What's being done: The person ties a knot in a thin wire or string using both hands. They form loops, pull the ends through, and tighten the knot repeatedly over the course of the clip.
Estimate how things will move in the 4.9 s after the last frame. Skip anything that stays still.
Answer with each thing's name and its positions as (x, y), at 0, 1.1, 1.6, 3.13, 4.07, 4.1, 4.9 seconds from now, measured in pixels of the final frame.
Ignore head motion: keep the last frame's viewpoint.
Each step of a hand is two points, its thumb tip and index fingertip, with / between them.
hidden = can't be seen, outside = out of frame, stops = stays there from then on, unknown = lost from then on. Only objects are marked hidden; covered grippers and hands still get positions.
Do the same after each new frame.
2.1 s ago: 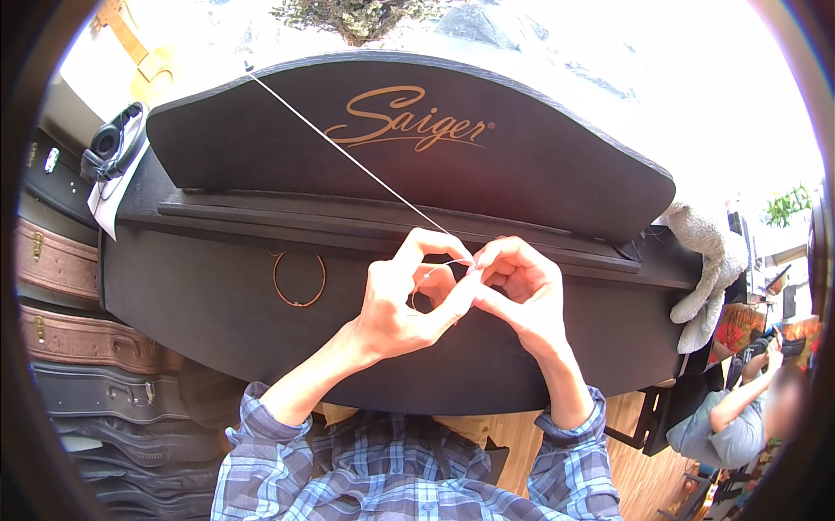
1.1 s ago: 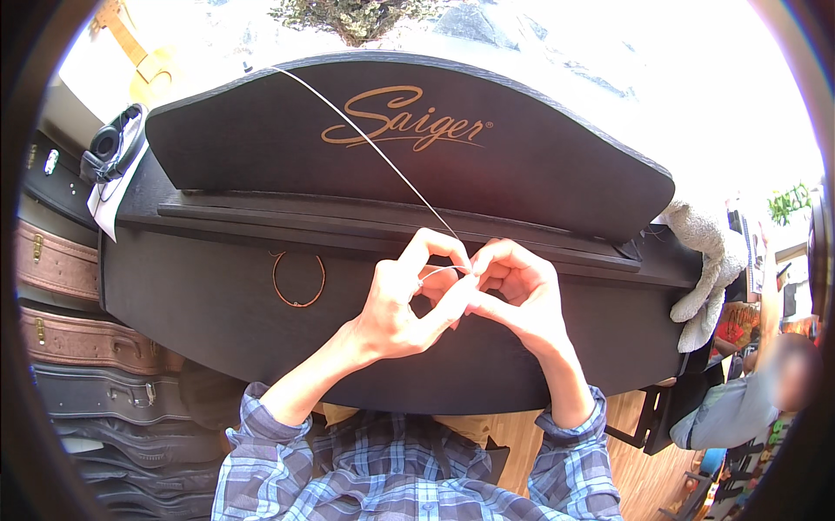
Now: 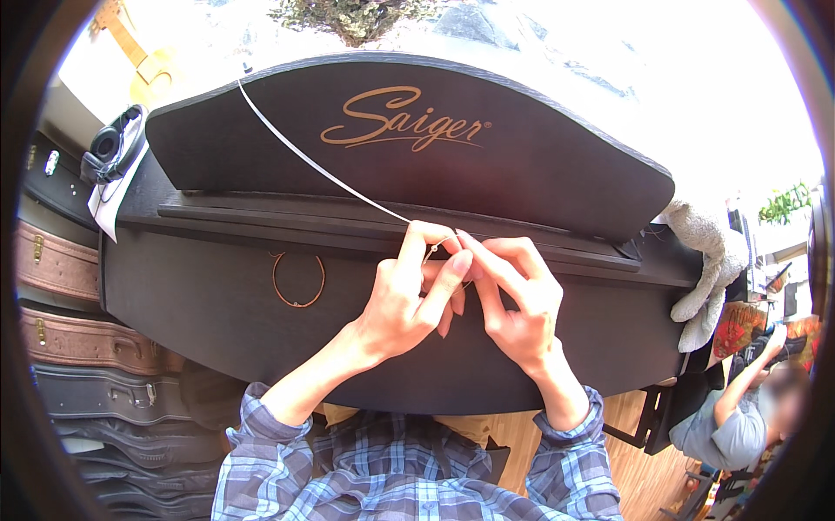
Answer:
thin silver guitar string: (436, 247) (442, 254) (434, 234) (463, 229) (452, 242) (451, 242) (439, 233)
left hand: (464, 261)/(451, 246) (452, 256)/(446, 238) (449, 245)/(441, 223) (397, 226)/(415, 249) (401, 230)/(410, 254) (399, 229)/(408, 253) (449, 246)/(447, 243)
right hand: (476, 266)/(464, 236) (465, 282)/(466, 258) (475, 276)/(456, 245) (608, 247)/(583, 271) (542, 251)/(561, 204) (529, 258)/(547, 209) (478, 264)/(472, 232)

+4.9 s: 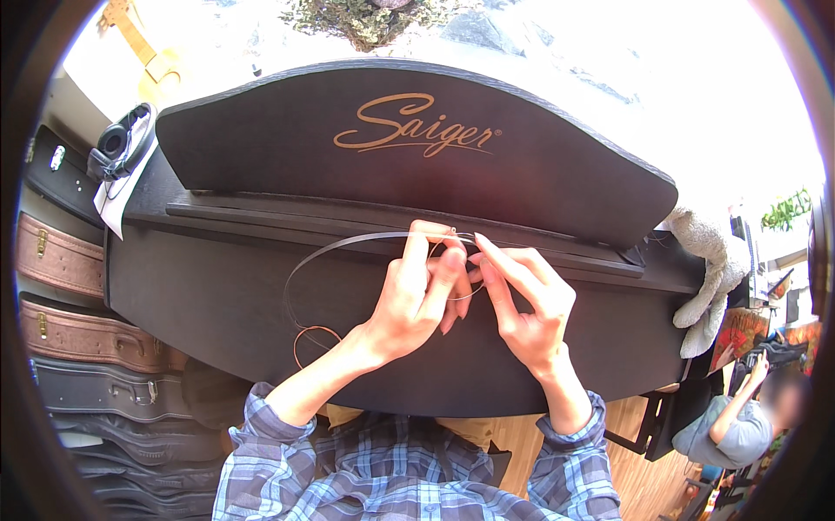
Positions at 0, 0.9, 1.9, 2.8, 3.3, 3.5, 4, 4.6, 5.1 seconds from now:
thin silver guitar string: (446, 237) (437, 238) (434, 248) (472, 232) (470, 237) (457, 241) (495, 260) (472, 239) (463, 233)
left hand: (456, 250)/(454, 247) (454, 251)/(453, 236) (462, 251)/(446, 243) (466, 254)/(446, 231) (426, 224)/(396, 200) (408, 213)/(388, 199) (462, 240)/(455, 235) (432, 224)/(431, 232) (436, 227)/(432, 230)
right hand: (484, 268)/(479, 236) (476, 279)/(468, 244) (475, 284)/(465, 257) (515, 257)/(491, 220) (558, 239)/(551, 208) (566, 239)/(538, 224) (564, 237)/(560, 206) (466, 294)/(519, 230) (477, 280)/(491, 234)

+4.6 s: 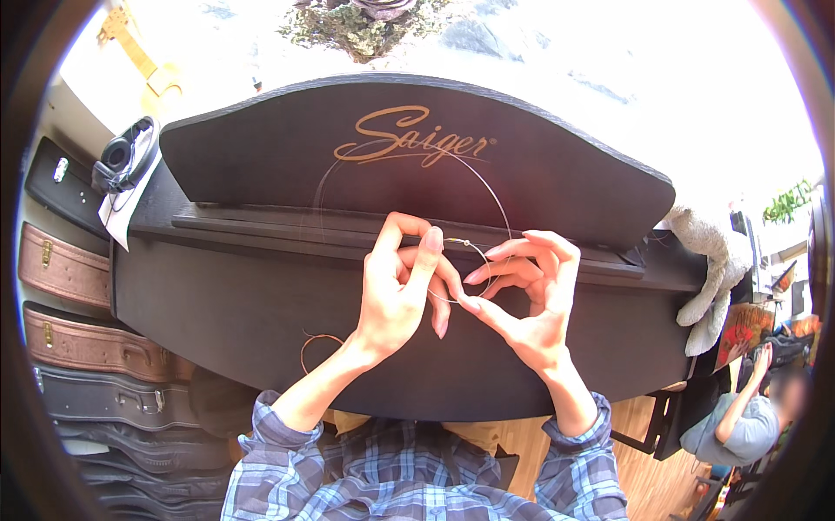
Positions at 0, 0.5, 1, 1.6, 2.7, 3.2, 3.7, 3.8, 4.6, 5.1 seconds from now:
thin silver guitar string: (472, 246) (463, 240) (452, 239) (453, 250) (469, 228) (474, 237) (469, 234) (467, 237) (463, 248) (461, 254)
left hand: (432, 232)/(432, 240) (436, 235)/(433, 238) (462, 257)/(444, 236) (452, 258)/(445, 242) (438, 242)/(467, 255) (444, 251)/(466, 264) (451, 252)/(465, 250) (462, 261)/(466, 248) (462, 255)/(452, 257) (461, 260)/(456, 258)
right hand: (468, 300)/(518, 236) (479, 286)/(490, 240) (483, 279)/(480, 237) (473, 291)/(470, 249) (480, 283)/(499, 231) (478, 287)/(499, 241) (482, 283)/(486, 248) (483, 280)/(484, 243) (467, 294)/(491, 237) (466, 300)/(492, 237)

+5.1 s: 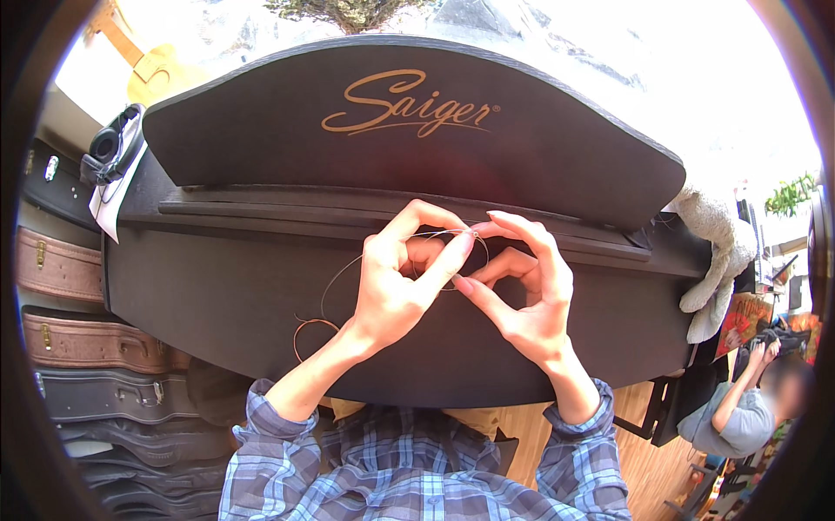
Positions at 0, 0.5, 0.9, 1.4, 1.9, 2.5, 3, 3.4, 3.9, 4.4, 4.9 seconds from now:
thin silver guitar string: (459, 232) (473, 235) (460, 247) (452, 241) (452, 229) (458, 220) (491, 212) (456, 248) (491, 230) (512, 242) (520, 253)
left hand: (460, 239)/(454, 237) (461, 237)/(456, 229) (468, 247)/(467, 232) (468, 246)/(468, 231) (455, 229)/(445, 226) (459, 233)/(428, 210) (457, 236)/(468, 250) (462, 239)/(457, 249) (475, 260)/(461, 262) (469, 245)/(461, 240) (460, 238)/(470, 253)
right hand: (466, 282)/(494, 215) (474, 279)/(504, 215) (483, 267)/(492, 245) (480, 269)/(486, 246) (513, 251)/(473, 236) (527, 249)/(483, 222) (566, 227)/(512, 200) (503, 265)/(464, 250) (524, 238)/(509, 192) (581, 218)/(564, 196) (587, 218)/(578, 203)

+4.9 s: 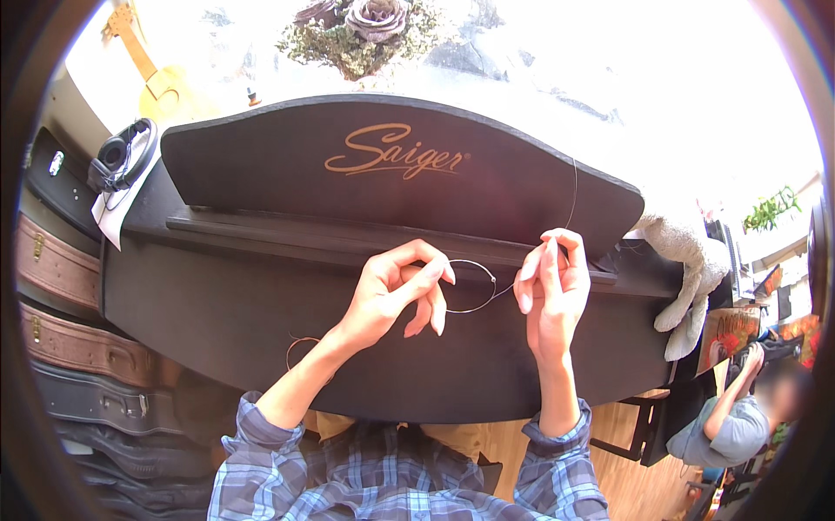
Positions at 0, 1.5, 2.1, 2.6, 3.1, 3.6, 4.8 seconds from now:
thin silver guitar string: (491, 277) (455, 267) (460, 282) (460, 285) (465, 289) (452, 289) (464, 274)
left hand: (438, 265)/(447, 278) (434, 263)/(433, 269) (444, 284)/(442, 279) (447, 287)/(447, 279) (453, 291)/(456, 286) (444, 277)/(438, 273) (424, 248)/(423, 254)
right hand: (550, 246)/(542, 233) (451, 302)/(474, 249) (452, 320)/(463, 282) (454, 317)/(467, 283) (454, 311)/(467, 290) (458, 300)/(455, 278) (529, 266)/(508, 248)

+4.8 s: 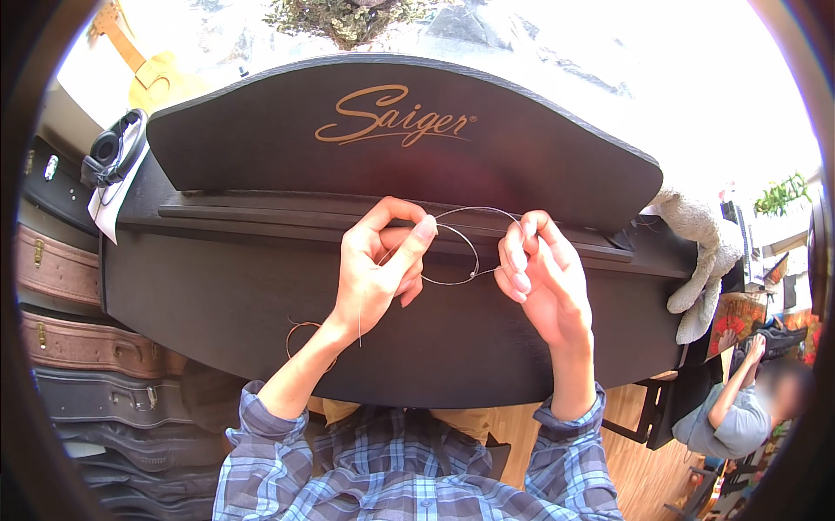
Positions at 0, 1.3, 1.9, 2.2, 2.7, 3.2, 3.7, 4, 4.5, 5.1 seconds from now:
thin silver guitar string: (472, 250) (481, 265) (483, 251) (465, 260) (443, 262) (472, 231) (453, 252) (475, 245) (483, 263) (456, 231)
left hand: (428, 222)/(427, 229) (439, 235)/(452, 248) (467, 270)/(467, 246) (468, 272)/(461, 252) (455, 250)/(442, 253) (457, 252)/(447, 252) (421, 218)/(414, 222) (417, 214)/(402, 212) (449, 239)/(446, 238) (434, 224)/(433, 225)
right hand: (544, 242)/(520, 222) (507, 259)/(512, 258) (493, 264)/(482, 242) (480, 267)/(470, 247) (469, 276)/(472, 246) (511, 245)/(529, 201) (491, 272)/(476, 252) (558, 223)/(539, 237) (503, 252)/(500, 248) (484, 266)/(466, 249)

